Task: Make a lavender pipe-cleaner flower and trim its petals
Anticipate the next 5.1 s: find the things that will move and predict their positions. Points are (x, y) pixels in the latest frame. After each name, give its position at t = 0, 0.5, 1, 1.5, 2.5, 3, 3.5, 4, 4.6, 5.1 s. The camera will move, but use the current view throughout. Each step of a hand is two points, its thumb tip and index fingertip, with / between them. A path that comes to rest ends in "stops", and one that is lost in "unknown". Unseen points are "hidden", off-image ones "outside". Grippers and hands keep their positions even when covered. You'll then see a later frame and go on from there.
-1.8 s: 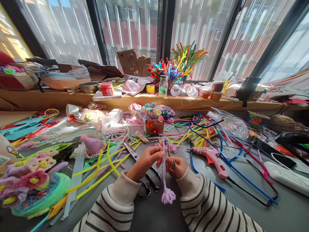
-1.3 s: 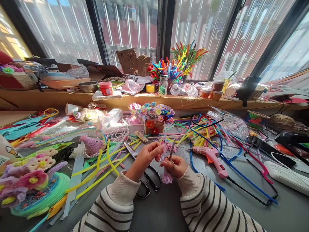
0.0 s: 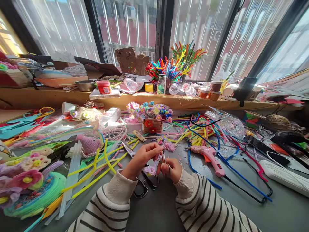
lavender pipe-cleaner flower with stem: (151, 169) (154, 171) (153, 170) (154, 168) (150, 170) (148, 170) (147, 172) (151, 174) (146, 172) (149, 176)
right hand: (161, 165)/(158, 176) (159, 164)/(161, 175) (160, 164)/(161, 177) (158, 163)/(163, 177) (156, 163)/(165, 174) (157, 163)/(165, 174) (161, 164)/(159, 177) (159, 162)/(161, 172) (164, 161)/(158, 176) (160, 163)/(160, 176)

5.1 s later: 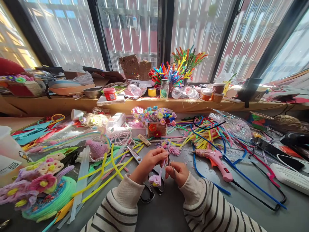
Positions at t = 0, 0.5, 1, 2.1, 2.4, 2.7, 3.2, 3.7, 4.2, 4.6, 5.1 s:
lavender pipe-cleaner flower with stem: (155, 180) (154, 179) (153, 177) (151, 184) (153, 183) (152, 185) (150, 183) (148, 184) (147, 186) (146, 186) (150, 188)
left hand: (169, 154)/(165, 160) (168, 153)/(165, 161) (169, 154)/(165, 162) (170, 159)/(167, 168) (170, 157)/(166, 164) stops

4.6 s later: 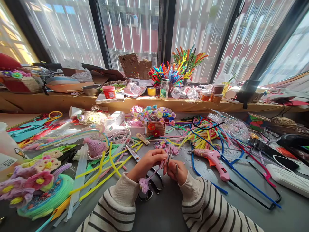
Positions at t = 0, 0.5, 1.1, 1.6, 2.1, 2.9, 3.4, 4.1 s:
lavender pipe-cleaner flower with stem: (144, 184) (149, 186) (147, 187) (147, 185) (146, 186) (146, 186) (145, 186) (163, 164)
left hand: (167, 156)/(164, 162) (167, 154)/(165, 161) (168, 156)/(165, 163) (168, 156)/(163, 163) (170, 158)/(163, 164) (169, 157)/(160, 162) (168, 156)/(160, 162) (158, 143)/(161, 147)
right hand: (169, 162)/(165, 176) (165, 163)/(167, 177) (169, 161)/(164, 173) (168, 161)/(164, 173) (168, 161)/(165, 174) (163, 163)/(167, 176) (167, 162)/(165, 177) (167, 157)/(167, 171)

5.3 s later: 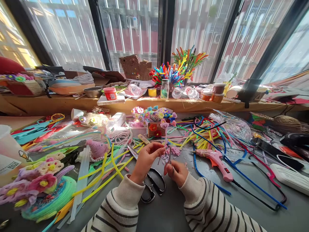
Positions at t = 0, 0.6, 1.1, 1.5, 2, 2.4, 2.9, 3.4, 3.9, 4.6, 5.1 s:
lavender pipe-cleaner flower with stem: (165, 126) (168, 131) (172, 128) (172, 129) (164, 130) (169, 129) (175, 129) (170, 129) stops
left hand: (165, 149)/(163, 147) (169, 154)/(164, 151) (170, 155)/(167, 158) (171, 154)/(165, 158) (170, 154)/(165, 157) (169, 154)/(165, 157) (170, 154)/(165, 158) (169, 152)/(165, 157) (170, 154)/(166, 159) (170, 155)/(166, 158) (169, 152)/(166, 156)

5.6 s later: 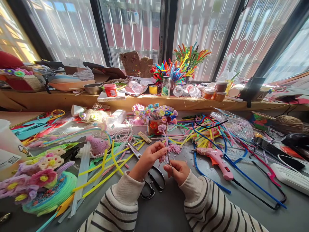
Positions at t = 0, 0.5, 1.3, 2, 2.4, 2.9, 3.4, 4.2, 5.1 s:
lavender pipe-cleaner flower with stem: (162, 130) (165, 129) (168, 129) (167, 129) (165, 128) (166, 130) (164, 133) (171, 134) (167, 133)
right hand: (164, 165)/(171, 177) (166, 163)/(170, 176) (170, 163)/(166, 176) (169, 165)/(167, 178) (166, 165)/(171, 177) (167, 163)/(172, 177) (169, 162)/(170, 179) (174, 163)/(166, 179) (170, 164)/(167, 178)

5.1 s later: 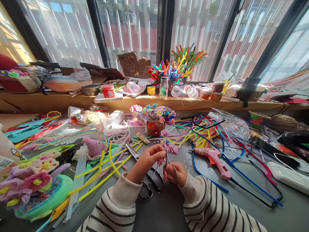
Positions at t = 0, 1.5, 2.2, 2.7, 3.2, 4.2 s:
lavender pipe-cleaner flower with stem: (165, 134) (165, 134) (164, 133) (169, 134) (168, 135) (177, 142)
small metal scissors: (167, 159) (168, 159) (168, 158) (170, 157) (170, 157) (182, 151)
left hand: (167, 153)/(163, 157) (166, 153)/(163, 158) (167, 154)/(163, 158) (166, 153)/(163, 157) (169, 158)/(165, 161) (171, 159)/(171, 163)
right hand: (168, 165)/(165, 179) (172, 163)/(168, 180) (167, 164)/(170, 178) (173, 163)/(165, 177) (168, 162)/(169, 177) (174, 151)/(172, 154)

